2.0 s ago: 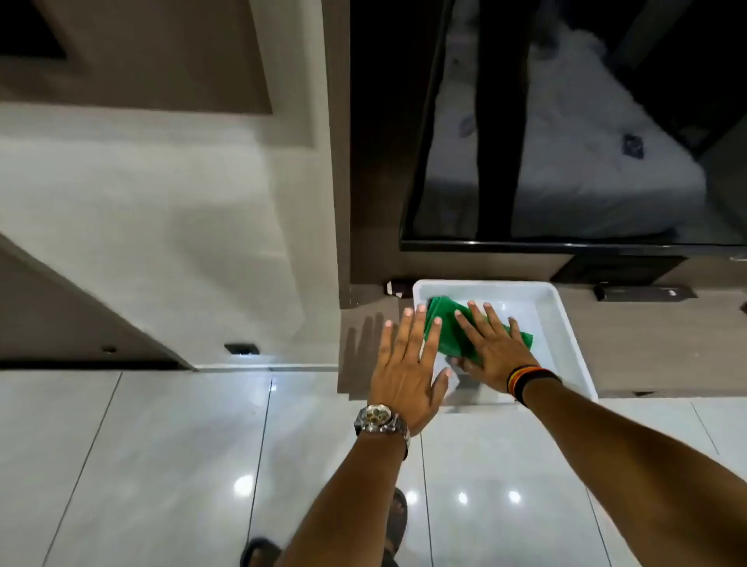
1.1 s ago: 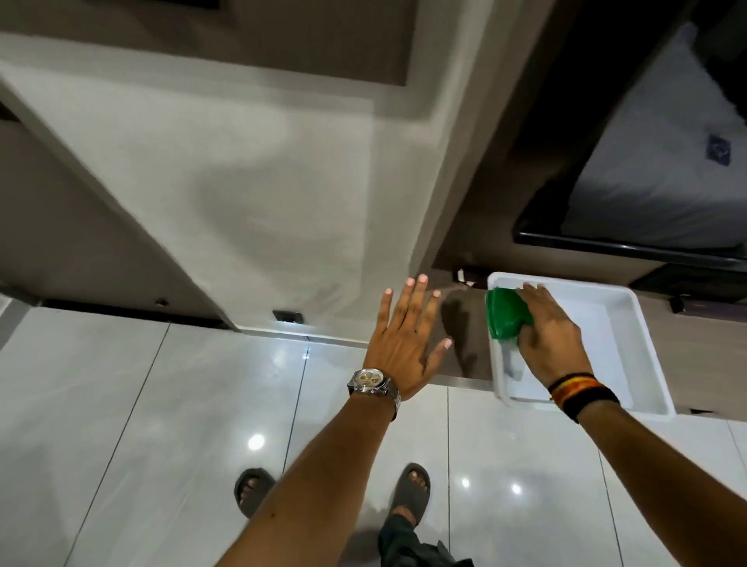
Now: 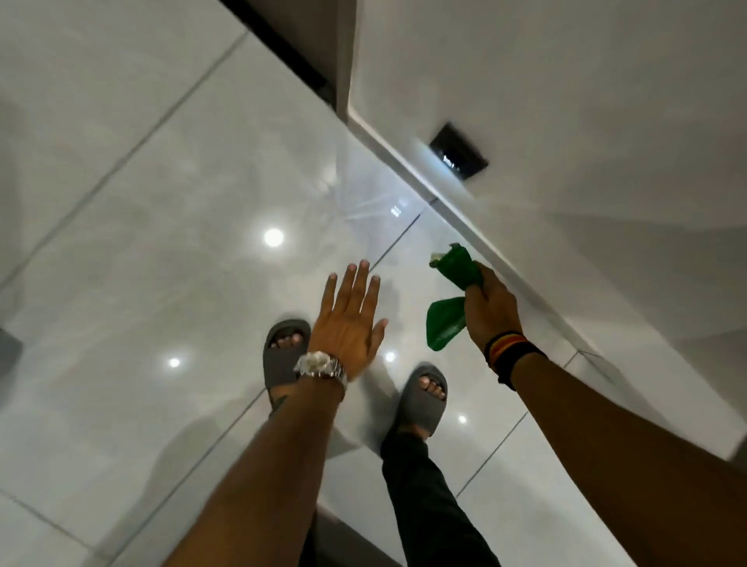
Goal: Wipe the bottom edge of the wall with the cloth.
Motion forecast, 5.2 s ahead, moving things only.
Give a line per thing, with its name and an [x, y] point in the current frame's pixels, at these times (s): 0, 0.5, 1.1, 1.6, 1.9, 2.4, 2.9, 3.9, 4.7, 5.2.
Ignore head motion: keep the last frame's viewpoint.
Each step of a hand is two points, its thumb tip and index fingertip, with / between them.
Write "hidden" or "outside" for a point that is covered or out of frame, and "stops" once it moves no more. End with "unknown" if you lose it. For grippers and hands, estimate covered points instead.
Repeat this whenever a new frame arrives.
green cloth: [453, 295] [414, 241] [399, 212] [433, 227] [377, 175] [379, 173] [384, 177] [452, 243] [446, 235] [482, 274]
left hand: [385, 318]/[373, 274] [371, 255]/[360, 226] [367, 220]/[355, 194] [363, 219]/[349, 195] [363, 220]/[349, 196] [364, 220]/[350, 196] [364, 221]/[350, 196] [397, 241]/[379, 220] [403, 248]/[384, 227] [403, 248]/[384, 228]
right hand: [475, 285]/[472, 264] [400, 265]/[406, 240] [376, 227]/[379, 199] [415, 231]/[417, 210] [355, 175]/[356, 153] [358, 177]/[356, 154] [363, 184]/[358, 164] [429, 248]/[428, 225] [428, 244]/[423, 223] [472, 291]/[471, 267]

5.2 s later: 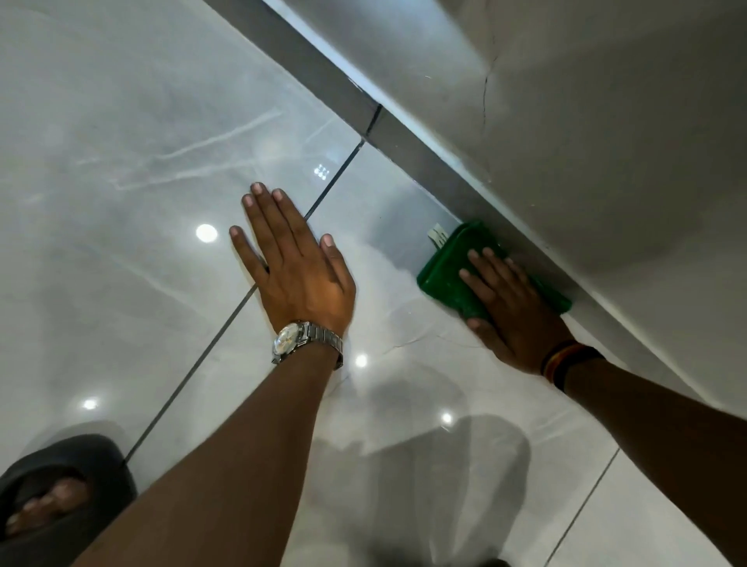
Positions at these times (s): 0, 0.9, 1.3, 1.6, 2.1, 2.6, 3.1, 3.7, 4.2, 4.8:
green cloth: [484, 276] [343, 158] [414, 218] [237, 72] [245, 81] [215, 65] [148, 6] [217, 65] [307, 136] [420, 229]
left hand: [315, 237]/[264, 194] [321, 235]/[272, 191] [198, 173]/[144, 116] [195, 170]/[142, 115] [200, 173]/[146, 117] [162, 167]/[88, 126] [101, 81]/[7, 17] [90, 68]/[6, 12] [293, 238]/[240, 198] [291, 240]/[237, 197]
right hand: [468, 312]/[461, 263] [346, 196]/[335, 147] [392, 255]/[395, 201] [208, 101]/[212, 42] [222, 103]/[223, 45] [172, 96]/[169, 29] [98, 16]/outside [179, 76]/[178, 12] [273, 143]/[276, 88] [389, 236]/[396, 194]

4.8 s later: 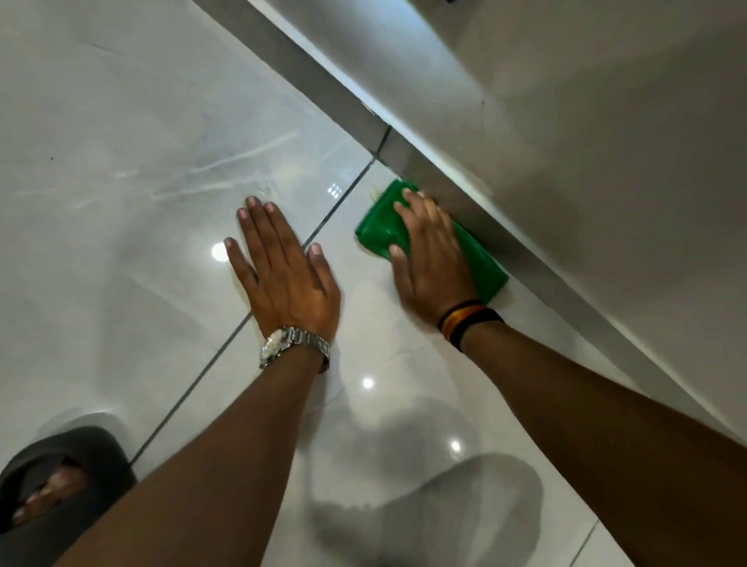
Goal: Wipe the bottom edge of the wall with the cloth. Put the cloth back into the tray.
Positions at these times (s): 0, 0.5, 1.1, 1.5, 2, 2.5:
green cloth: [426, 240] [522, 329] [462, 345] hidden hidden hidden
left hand: [304, 247]/[257, 207] [304, 246]/[257, 207] [211, 342]/[182, 254] unknown
right hand: [396, 246]/[404, 207] [491, 331]/[509, 293] [475, 380]/[481, 313] unknown

